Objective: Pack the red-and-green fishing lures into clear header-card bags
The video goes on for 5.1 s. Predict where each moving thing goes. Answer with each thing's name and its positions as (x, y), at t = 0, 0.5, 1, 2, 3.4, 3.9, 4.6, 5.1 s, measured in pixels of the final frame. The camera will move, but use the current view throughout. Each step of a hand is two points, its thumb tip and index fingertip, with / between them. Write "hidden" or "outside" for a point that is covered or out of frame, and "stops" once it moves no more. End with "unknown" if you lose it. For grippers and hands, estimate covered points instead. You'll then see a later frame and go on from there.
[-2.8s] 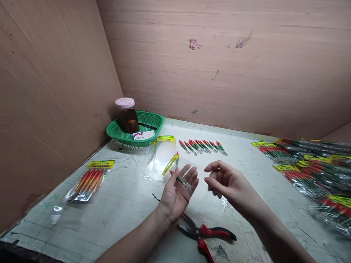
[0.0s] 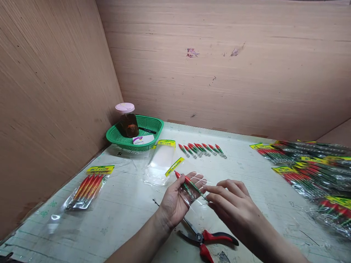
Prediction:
red-and-green fishing lure: (184, 185) (185, 185) (183, 184) (182, 185) (177, 182) (182, 188) (183, 190) (180, 187)
red-and-green fishing lure: (194, 187) (189, 183) (190, 182) (187, 181) (180, 179) (186, 184) (187, 185) (183, 183)
red-and-green fishing lure: (220, 150) (220, 150) (220, 150) (220, 150) (234, 168) (215, 201) (189, 182) (186, 180)
red-and-green fishing lure: (213, 149) (213, 149) (213, 149) (213, 149) (213, 149) (213, 149) (213, 149) (223, 153)
left hand: (186, 175)/(195, 174) (187, 176)/(190, 173) (186, 176)/(190, 173) (183, 175)/(191, 168) (177, 171)/(185, 164) (185, 174)/(193, 169) (186, 176)/(194, 172) (186, 176)/(190, 171)
right hand: (214, 201)/(207, 201) (240, 204)/(235, 204) (206, 189)/(210, 190) (204, 193)/(197, 185) (241, 176)/(237, 178) (240, 230)/(227, 225) (224, 188)/(218, 185) (222, 159)/(222, 160)

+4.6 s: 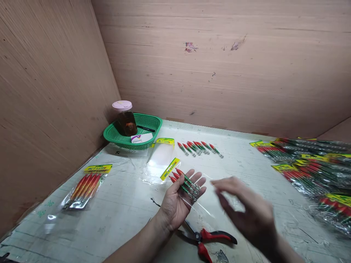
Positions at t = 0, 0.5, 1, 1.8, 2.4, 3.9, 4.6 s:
red-and-green fishing lure: (184, 184) (181, 182) (186, 186) (186, 188) (184, 187) (184, 189) (187, 191)
red-and-green fishing lure: (188, 180) (184, 178) (190, 183) (190, 184) (188, 183) (188, 186) (191, 188)
red-and-green fishing lure: (216, 150) (223, 151) (217, 159) (200, 183) (192, 179) (192, 182) (195, 184)
red-and-green fishing lure: (207, 147) (207, 147) (207, 147) (207, 147) (207, 147) (210, 186) (207, 183)
left hand: (184, 174)/(192, 170) (184, 174)/(188, 169) (189, 179)/(195, 173) (190, 179)/(196, 174) (188, 178)/(194, 173) (190, 179)/(194, 174) (194, 183)/(198, 177)
right hand: (222, 186)/(216, 183) (221, 157)/(221, 158) unknown

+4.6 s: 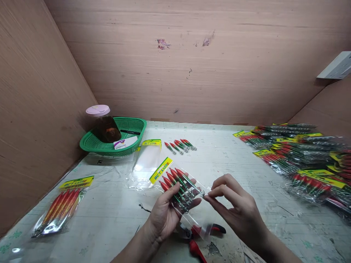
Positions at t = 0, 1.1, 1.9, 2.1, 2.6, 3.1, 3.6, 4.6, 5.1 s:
clear bag with yellow header card: (180, 192) (190, 186) (193, 182) (192, 183) (195, 182) (198, 182) (198, 183) (196, 187) (248, 170)
red-and-green fishing lure: (171, 195) (184, 184) (187, 184) (186, 184) (188, 183) (191, 183) (190, 185) (185, 186) hidden
red-and-green fishing lure: (175, 191) (187, 184) (190, 183) (189, 183) (191, 184) (194, 183) (194, 185) (189, 186) hidden
red-and-green fishing lure: (178, 188) (190, 183) (193, 183) (192, 183) (195, 183) (198, 184) (198, 185) (193, 186) hidden
red-and-green fishing lure: (182, 183) (194, 183) (196, 182) (196, 182) (198, 183) (201, 184) (201, 184) (196, 187) hidden
red-and-green fishing lure: (188, 181) (198, 182) (200, 181) (200, 182) (202, 183) (205, 184) (204, 185) (201, 187) hidden
left hand: (180, 183)/(185, 176) (192, 199)/(171, 172) (193, 205)/(184, 189) (191, 204)/(181, 188) (179, 200)/(182, 184) (186, 197)/(189, 206) (185, 201)/(190, 208) (192, 190)/(183, 188) unknown
right hand: (211, 194)/(210, 200) (208, 192)/(207, 201) (195, 216)/(194, 215) (193, 215)/(194, 217) (262, 188)/(260, 187) (214, 209)/(208, 213) (218, 206)/(214, 212) (207, 197)/(210, 198) (260, 179)/(258, 176)

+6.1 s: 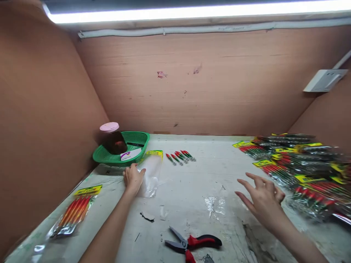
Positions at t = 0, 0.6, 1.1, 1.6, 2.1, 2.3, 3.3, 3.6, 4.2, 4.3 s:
clear bag with yellow header card: (150, 173) (187, 171) (164, 186) (163, 185) (178, 187) (176, 189) (170, 191) (166, 187) (172, 190) (176, 190)
red-and-green fishing lure: (190, 156) (190, 156) (190, 156) (199, 168) (183, 188) (178, 191) (169, 191) (166, 188) (170, 189) (172, 191)
red-and-green fishing lure: (186, 155) (186, 155) (186, 155) (186, 155) (186, 155) (186, 155) (186, 155) (187, 157) (196, 218) (188, 209)
left hand: (143, 169)/(138, 166) (177, 185)/(174, 190) (172, 182)/(169, 184) (166, 180)/(169, 180) (177, 186)/(182, 187) (169, 180)/(180, 179) (170, 184)/(176, 183) (165, 179)/(172, 180) (168, 181)/(178, 181) (171, 183)/(181, 183)
right hand: (241, 189)/(240, 183) (201, 199)/(198, 189) (190, 160)/(189, 157) (205, 180)/(203, 178) (197, 207)/(185, 205) (194, 211)/(183, 201) (196, 175)/(191, 171) (188, 160)/(189, 157) (224, 239)/(212, 228) (205, 229)/(196, 224)

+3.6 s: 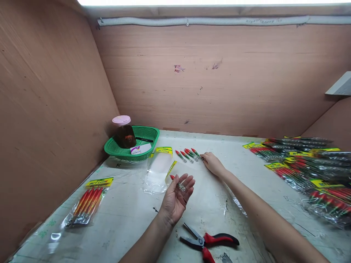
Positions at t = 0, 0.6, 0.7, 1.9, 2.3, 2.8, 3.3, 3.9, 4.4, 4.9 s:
clear bag with yellow header card: (181, 183) (188, 185) (192, 186) (182, 183) (184, 184) (190, 187) (191, 190) (184, 188) (188, 189) (187, 190)
red-and-green fishing lure: (178, 183) (182, 185) (185, 186) (177, 182) (178, 184) (185, 187) (185, 188) (178, 187) (181, 189) (181, 190)
red-and-green fishing lure: (197, 154) (219, 214) (209, 205) (180, 179) (181, 180) (188, 183) (188, 185) (181, 184) (184, 186) (184, 187)
red-and-green fishing lure: (192, 154) (192, 154) (192, 154) (195, 154) (215, 162) (199, 187) (191, 182) (184, 181) (187, 182) (186, 183)
red-and-green fishing lure: (190, 154) (190, 154) (190, 154) (190, 154) (190, 154) (190, 154) (190, 154) (199, 154) (207, 193) (189, 179)
left hand: (178, 175)/(186, 175) (182, 177)/(192, 177) (185, 179)/(196, 179) (180, 175)/(188, 172) (183, 177)/(191, 174) (191, 184)/(200, 183) (191, 182)/(197, 177) (182, 177)/(189, 174) (186, 180)/(193, 177) (187, 180)/(194, 178)
right hand: (198, 157)/(199, 155) (252, 237)/(240, 225) (229, 226)/(220, 220) (197, 160)/(196, 156) (220, 169)/(219, 168) (216, 206)/(210, 201) (215, 176)/(213, 173) (204, 163)/(203, 161) (223, 213)/(215, 209) (209, 189)/(203, 185)

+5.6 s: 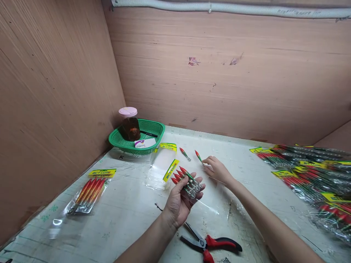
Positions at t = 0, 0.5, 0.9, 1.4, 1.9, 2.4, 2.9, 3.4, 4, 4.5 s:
clear bag with yellow header card: (186, 187) (192, 190) (195, 191) (194, 193) (196, 193) (200, 196) (201, 193) stops
red-and-green fishing lure: (181, 188) (185, 191) (187, 191) (186, 193) (188, 193) (191, 197) hidden hidden hidden (195, 190)
red-and-green fishing lure: (184, 184) (188, 187) (189, 188) (189, 189) (190, 189) (195, 193) hidden hidden hidden (199, 190)
red-and-green fishing lure: (186, 180) (191, 184) (193, 185) (192, 186) (194, 186) (198, 190) (200, 193) hidden hidden (202, 189)
red-and-green fishing lure: (190, 177) (194, 180) (196, 182) (196, 183) (197, 183) (201, 187) (204, 192) hidden hidden (205, 189)
red-and-green fishing lure: (199, 157) (223, 200) (207, 185) (206, 184) (206, 185) (208, 186) (210, 191) hidden hidden (212, 189)
left hand: (188, 177)/(194, 175) (193, 181)/(198, 179) (195, 183)/(200, 183) (195, 184)/(201, 184) (198, 185)/(204, 186) (202, 190)/(209, 193) (208, 210)/(195, 178) (209, 212)/(211, 190) (210, 206)/(214, 189) (202, 211)/(194, 189)
right hand: (202, 165)/(202, 164) (245, 222)/(234, 212) (219, 200)/(212, 184) (222, 201)/(214, 184) (221, 203)/(212, 185) (223, 203)/(225, 198) (215, 207)/(214, 206) (214, 203)/(213, 204) (216, 202)/(217, 212) (204, 221)/(205, 224)

